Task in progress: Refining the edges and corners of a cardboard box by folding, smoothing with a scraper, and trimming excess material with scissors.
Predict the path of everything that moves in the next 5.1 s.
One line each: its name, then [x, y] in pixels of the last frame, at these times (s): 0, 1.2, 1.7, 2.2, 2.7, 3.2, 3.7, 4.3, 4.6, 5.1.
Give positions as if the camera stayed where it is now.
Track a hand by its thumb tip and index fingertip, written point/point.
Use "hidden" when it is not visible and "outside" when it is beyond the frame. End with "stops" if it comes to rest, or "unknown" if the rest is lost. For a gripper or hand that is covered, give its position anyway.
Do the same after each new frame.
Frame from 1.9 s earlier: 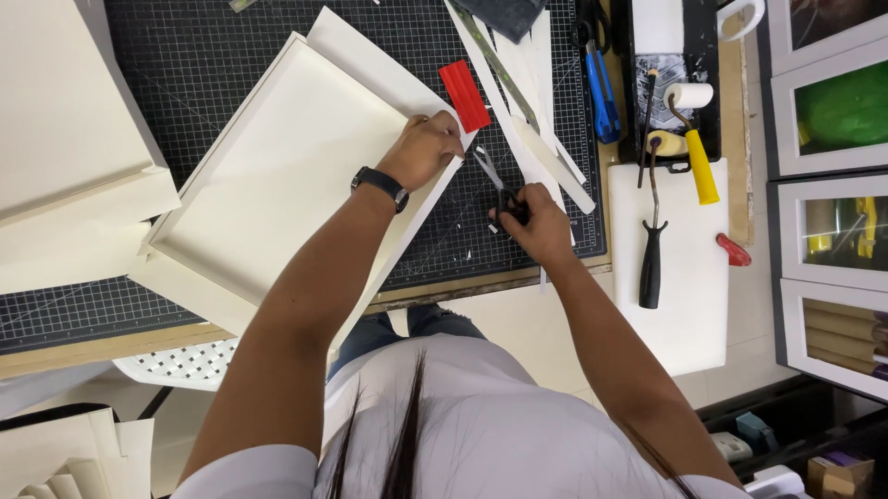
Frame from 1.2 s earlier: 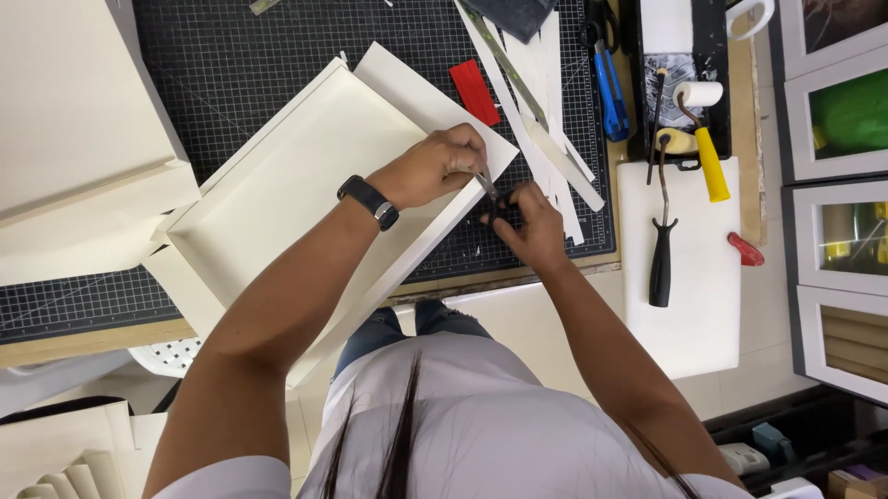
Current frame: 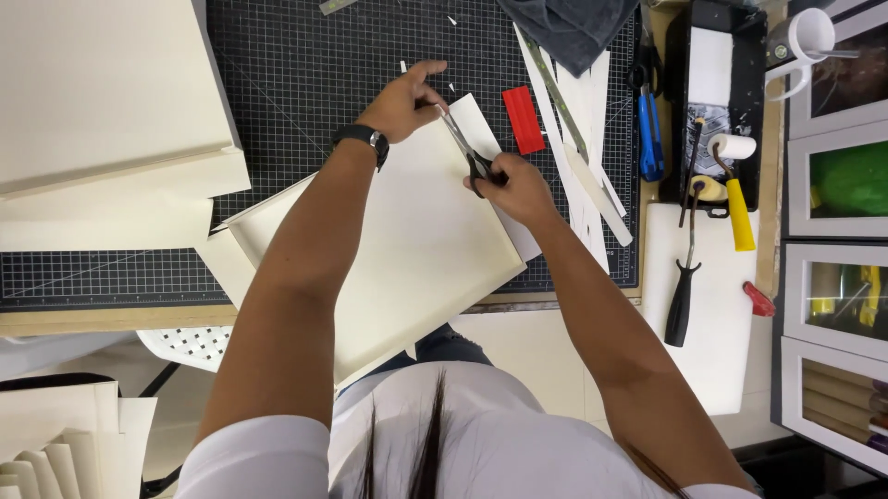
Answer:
shallow white cardboard box with flaps: [377, 243] [374, 243] [398, 187] [368, 159] [383, 155] [400, 207] [403, 213] [378, 224] [379, 224] [365, 222]
black-handled scissors: [472, 155] [498, 114] [582, 148] [590, 203] [563, 230] [522, 264] [508, 264] [558, 227] [558, 198] [583, 205]
left hand: [438, 110]/[443, 65] [474, 163]/[445, 135] [510, 244]/[524, 218] [488, 260]/[474, 232] [484, 245]/[480, 238] [501, 286]/[497, 272] [503, 295]/[496, 281] [434, 353]/[438, 326] [458, 155]/[485, 125] [492, 178]/[506, 189]
right hand: [467, 183]/[500, 187] [480, 131]/[496, 132] [562, 164]/[569, 174] [572, 216]/[575, 226] [555, 246]/[568, 251] [532, 280]/[546, 261] [519, 275]/[535, 265] [546, 246]/[563, 250] [545, 215]/[558, 222] [577, 221]/[590, 228]

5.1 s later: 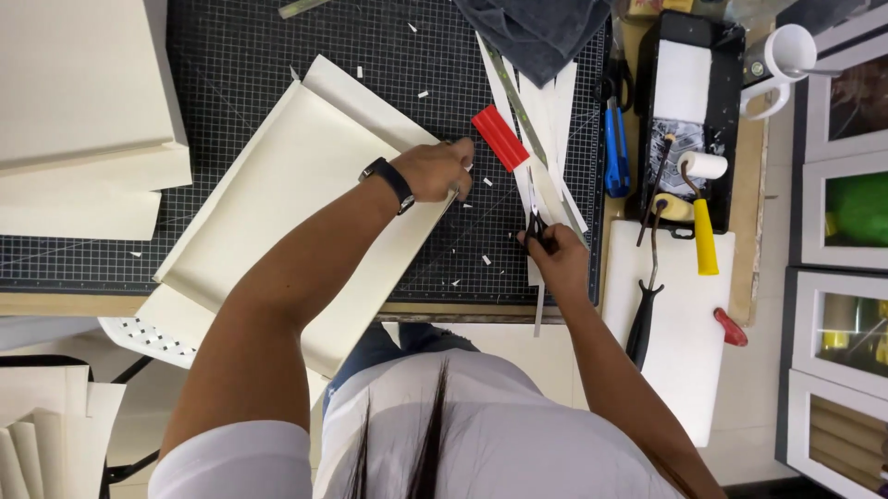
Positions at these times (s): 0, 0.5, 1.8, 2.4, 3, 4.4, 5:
shallow white cardboard box with flaps: [311, 225] [310, 225] [299, 233] [300, 235] [302, 229] [322, 250] [330, 256]
black-handled scissors: [534, 219] [524, 213] [484, 225] [480, 223] [490, 227] [531, 215] [427, 161]
left hand: [444, 187]/[459, 199] [446, 195]/[456, 199] [444, 215]/[464, 160] [444, 214]/[464, 163] [445, 206]/[455, 200] [470, 255]/[473, 253] [350, 118]/[358, 115]
right hand: [527, 236]/[542, 244] [520, 234]/[534, 235] [495, 253]/[507, 238] [492, 248]/[500, 244] [494, 255]/[507, 245] [509, 227]/[516, 237] [412, 185]/[419, 192]

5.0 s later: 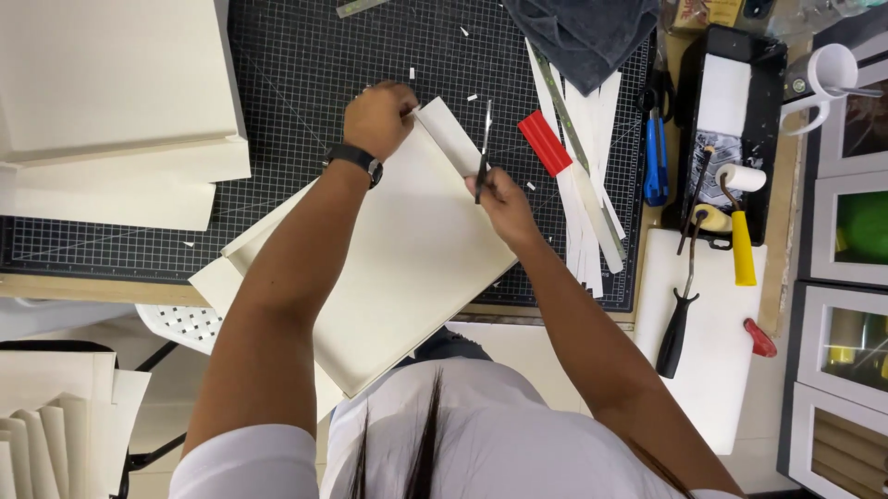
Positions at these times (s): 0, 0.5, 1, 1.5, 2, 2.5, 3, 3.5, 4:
shallow white cardboard box with flaps: [377, 249] [377, 250] [370, 246] [371, 248] [373, 243] [377, 214] [376, 219] [380, 217] [378, 211]
black-handled scissors: [484, 159] [481, 151] [443, 145] [439, 141] [479, 133] [580, 232] [571, 248] [570, 249] [600, 247]
left hand: [404, 115]/[412, 112] [410, 115]/[420, 114] [410, 116]/[414, 115] [413, 117]/[417, 112] [415, 110]/[419, 110] [485, 176]/[512, 166] [513, 230]/[521, 230] [445, 97]/[438, 90] [505, 178]/[496, 162]
right hand: [469, 182]/[473, 190] [466, 175]/[482, 192] [445, 179]/[475, 174] [442, 168]/[469, 167] [474, 160]/[501, 170] [559, 244]/[570, 258] [557, 262]/[565, 273] [561, 268]/[570, 276] [578, 258]/[587, 273]

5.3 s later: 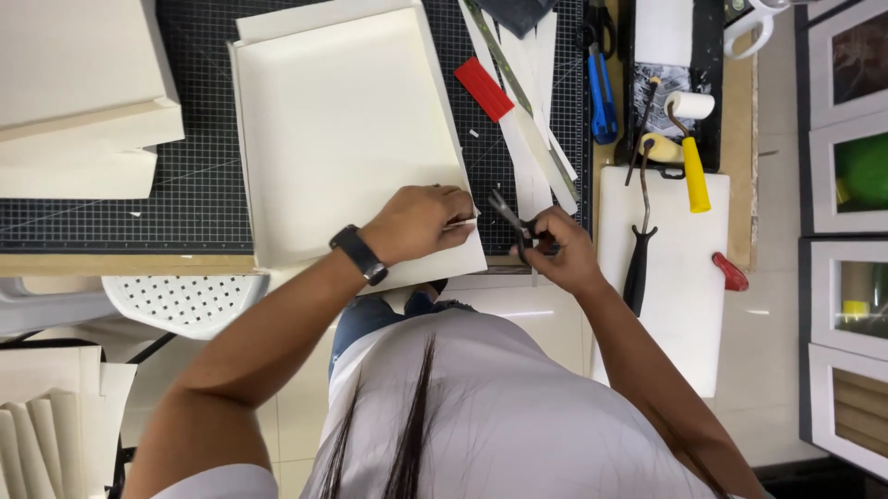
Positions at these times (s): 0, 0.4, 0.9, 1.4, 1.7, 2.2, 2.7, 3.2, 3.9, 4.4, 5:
shallow white cardboard box with flaps: [354, 141] [324, 150] [322, 151] [332, 144] [340, 135] [338, 139] [334, 130] [344, 134] [344, 134] [350, 127] [339, 123]
black-handled scissors: [518, 226] [480, 239] [464, 232] [532, 170] [535, 175] [533, 168] [531, 162] [529, 154] stops
red plastic scraper: [483, 89] [483, 89] [483, 89] [483, 89] [483, 89] [475, 81] [514, 101] [510, 154] [507, 157] [519, 159] [450, 232]
left hand: [467, 226]/[462, 220] [439, 236]/[433, 233] [435, 242]/[426, 237] [436, 253]/[431, 245] [436, 241]/[436, 229] [461, 216]/[468, 192] [457, 191]/[475, 185] [465, 175]/[486, 162] [462, 175]/[483, 161] [462, 151]/[480, 126] [425, 235]/[447, 176]
right hand: [523, 244]/[535, 238] [489, 252]/[505, 231] [475, 240]/[493, 226] [532, 193]/[549, 188] [543, 198]/[545, 194] [483, 93]/[492, 60] [510, 104]/[519, 102] [504, 153]/[519, 151] [499, 156]/[515, 152] [510, 159]/[525, 156] [444, 238]/[455, 228]

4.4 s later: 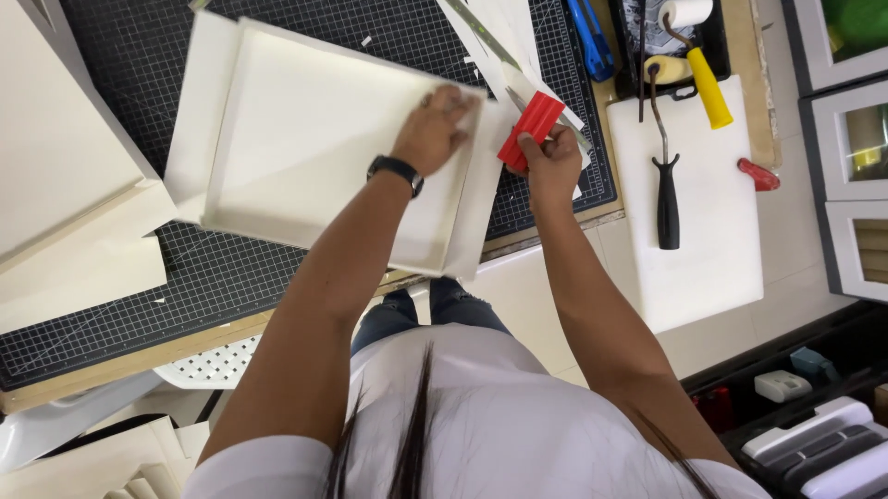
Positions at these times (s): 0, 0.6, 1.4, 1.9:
shallow white cardboard box with flaps: [343, 146] [333, 148] [336, 148] [320, 128]
red plastic scraper: [531, 132] [478, 225] [501, 208] [515, 179]
left hand: [464, 135]/[476, 103] [453, 234]/[458, 168] [454, 226]/[453, 170] [465, 176]/[487, 158]
right hand: [523, 135]/[536, 126] [474, 233]/[481, 219] [494, 214]/[503, 198] [539, 180]/[558, 159]

